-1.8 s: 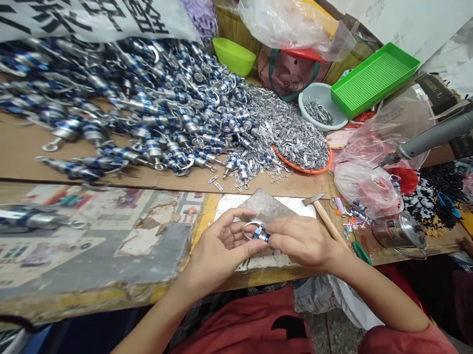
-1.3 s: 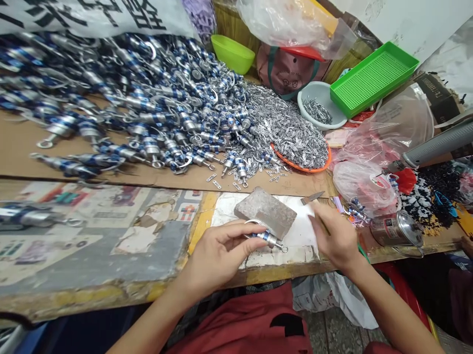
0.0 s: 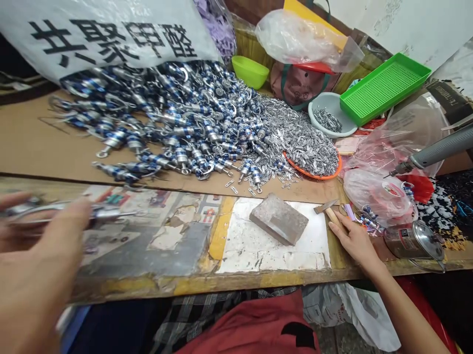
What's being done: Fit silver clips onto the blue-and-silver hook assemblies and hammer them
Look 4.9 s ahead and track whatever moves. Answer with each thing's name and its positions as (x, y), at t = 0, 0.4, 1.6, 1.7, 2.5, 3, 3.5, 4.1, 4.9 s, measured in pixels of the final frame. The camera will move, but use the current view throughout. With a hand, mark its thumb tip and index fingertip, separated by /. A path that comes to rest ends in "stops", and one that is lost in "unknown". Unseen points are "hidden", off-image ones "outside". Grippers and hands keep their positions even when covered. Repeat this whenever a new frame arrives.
wooden-handled hammer: (333, 217) (330, 214) hidden hidden (354, 246) stops
blue-and-silver hook assembly: hidden hidden (276, 229) (277, 228) (287, 239) (280, 243) (280, 244) (282, 244) (279, 240)
right hand: (332, 223)/(332, 211) (327, 218)/(329, 211) (284, 182)/(279, 183) (287, 181)/(282, 180) (288, 242)/(282, 234) (289, 269)/(277, 265) (290, 253)/(275, 249) (299, 180)/(290, 174) (290, 239)/(278, 235)

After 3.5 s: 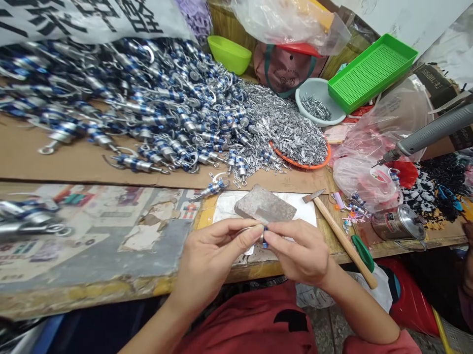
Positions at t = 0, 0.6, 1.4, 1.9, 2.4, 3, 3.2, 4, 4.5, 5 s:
wooden-handled hammer: (338, 232) (338, 232) (338, 232) (338, 232) (307, 224) (319, 208) (314, 208) (335, 235) stops
blue-and-silver hook assembly: (265, 236) (269, 236) (266, 232) (268, 234) (268, 234) (268, 234) (269, 235) (266, 232) (270, 241) (283, 259)
left hand: (261, 231)/(260, 227) (266, 231)/(251, 202) (266, 232)/(249, 201) (265, 230)/(248, 201) (265, 231)/(247, 202) (266, 231)/(255, 211) (262, 233)/(261, 232) (261, 236)/(257, 214) (266, 242)/(279, 234) (278, 262)/(283, 263)
right hand: (276, 244)/(259, 241) (288, 171)/(278, 165) (277, 230)/(264, 227) (308, 222)/(289, 214) (311, 237)/(301, 214) (319, 225)/(316, 202) (314, 207)/(313, 200) (269, 217)/(266, 217) (275, 242)/(267, 243) (299, 286)/(283, 284)

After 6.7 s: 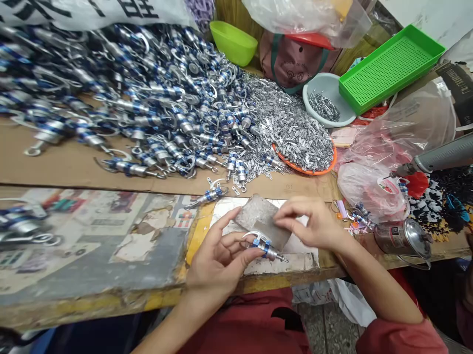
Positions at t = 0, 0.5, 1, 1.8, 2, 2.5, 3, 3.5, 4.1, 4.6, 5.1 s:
wooden-handled hammer: (336, 246) (336, 246) (336, 246) (308, 246) (295, 246) (311, 216) (317, 224) (329, 241) stops
blue-and-silver hook assembly: (265, 248) (264, 249) (264, 250) (266, 248) (266, 248) (266, 248) (268, 240) (259, 237) (266, 245) (260, 251) (266, 253)
left hand: (260, 244)/(238, 209) (258, 244)/(240, 213) (257, 246)/(240, 213) (259, 245)/(239, 213) (261, 246)/(238, 212) (257, 250)/(258, 247) (260, 243)/(263, 240) (257, 242)/(264, 227) (258, 244)/(266, 249) (266, 261)/(256, 227) (271, 255)/(244, 213)
right hand: (277, 219)/(274, 222) (266, 237)/(265, 243) (251, 240)/(249, 241) (322, 262)/(300, 243) (316, 262)/(287, 244) (313, 219)/(310, 207) (282, 181)/(274, 177) (263, 243)/(259, 248) (287, 257)/(270, 258) (272, 258)/(266, 253) (277, 182)/(267, 167)

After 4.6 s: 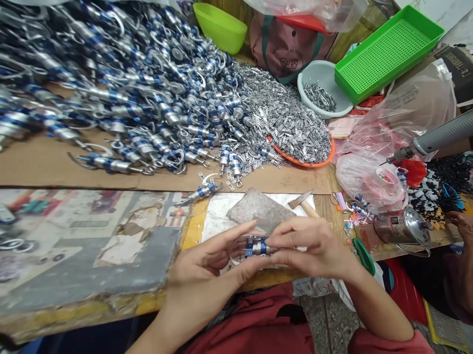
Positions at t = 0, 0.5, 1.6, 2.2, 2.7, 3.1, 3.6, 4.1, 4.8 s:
wooden-handled hammer: (310, 209) (310, 209) (310, 209) (310, 209) (313, 212) (326, 231) (321, 207) hidden hidden
blue-and-silver hook assembly: (258, 246) (265, 248) (265, 245) (262, 243) (265, 243) (266, 243) (255, 239) (22, 247) (22, 247)
blue-and-silver hook assembly: (202, 192) (202, 192) (202, 192) (202, 192) (202, 192) (202, 192) (202, 192) (202, 192) (257, 231)
left hand: (265, 255)/(253, 222) (270, 250)/(239, 208) (266, 247)/(240, 202) (266, 248)/(240, 203) (266, 247)/(242, 203) (266, 244)/(240, 202) (243, 238)/(217, 202) (197, 202)/(196, 181) (263, 239)/(256, 211)
right hand: (271, 253)/(265, 247) (274, 175)/(262, 159) (262, 232)/(268, 239) (258, 231)/(252, 235) (316, 225)/(315, 214) (322, 254)/(306, 231) (322, 228)/(320, 206) (290, 188)/(286, 182) (283, 172)/(275, 170)

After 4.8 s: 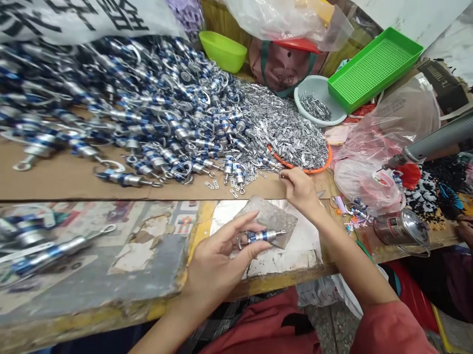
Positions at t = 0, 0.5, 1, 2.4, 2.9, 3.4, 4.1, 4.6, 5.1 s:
wooden-handled hammer: hidden (339, 232) (339, 232) (339, 232) (339, 232) (339, 232) (339, 232) (324, 212) (325, 242)
blue-and-silver hook assembly: (260, 236) (268, 237) (263, 241) (271, 249) (276, 252) (271, 251) (265, 247) (274, 251) (273, 252)
left hand: (267, 243)/(259, 217) (265, 243)/(271, 225) (265, 243)/(264, 214) (269, 251)/(255, 220) (273, 251)/(249, 213) (270, 251)/(244, 208) stops
right hand: (283, 179)/(275, 177) (273, 223)/(273, 227) (268, 236)/(271, 243) (280, 264)/(274, 258) (286, 178)/(276, 178) (280, 241)/(272, 241) (268, 239)/(258, 237) (323, 221)/(325, 209) (331, 260)/(310, 244)

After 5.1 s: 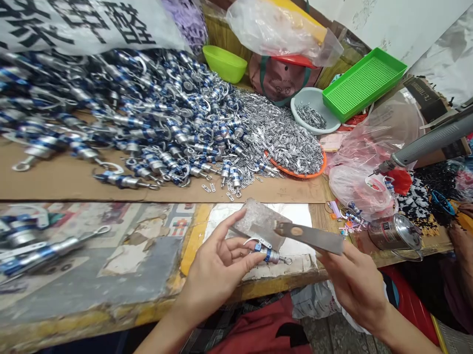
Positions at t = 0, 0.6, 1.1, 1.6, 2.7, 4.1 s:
wooden-handled hammer: (318, 244) (316, 218) (322, 226) (333, 243) stops
blue-and-silver hook assembly: (268, 254) (268, 252) (266, 246) (257, 242) (260, 250) (261, 251)
left hand: (264, 252)/(240, 212) (259, 252)/(257, 245) (254, 247)/(257, 248) (255, 248)/(254, 225) (262, 256)/(251, 228) (259, 250)/(246, 220)
right hand: (325, 262)/(303, 245) (321, 230)/(318, 216) (261, 184)/(255, 184) (262, 247)/(259, 251) (271, 242)/(265, 242) (271, 244)/(256, 246)

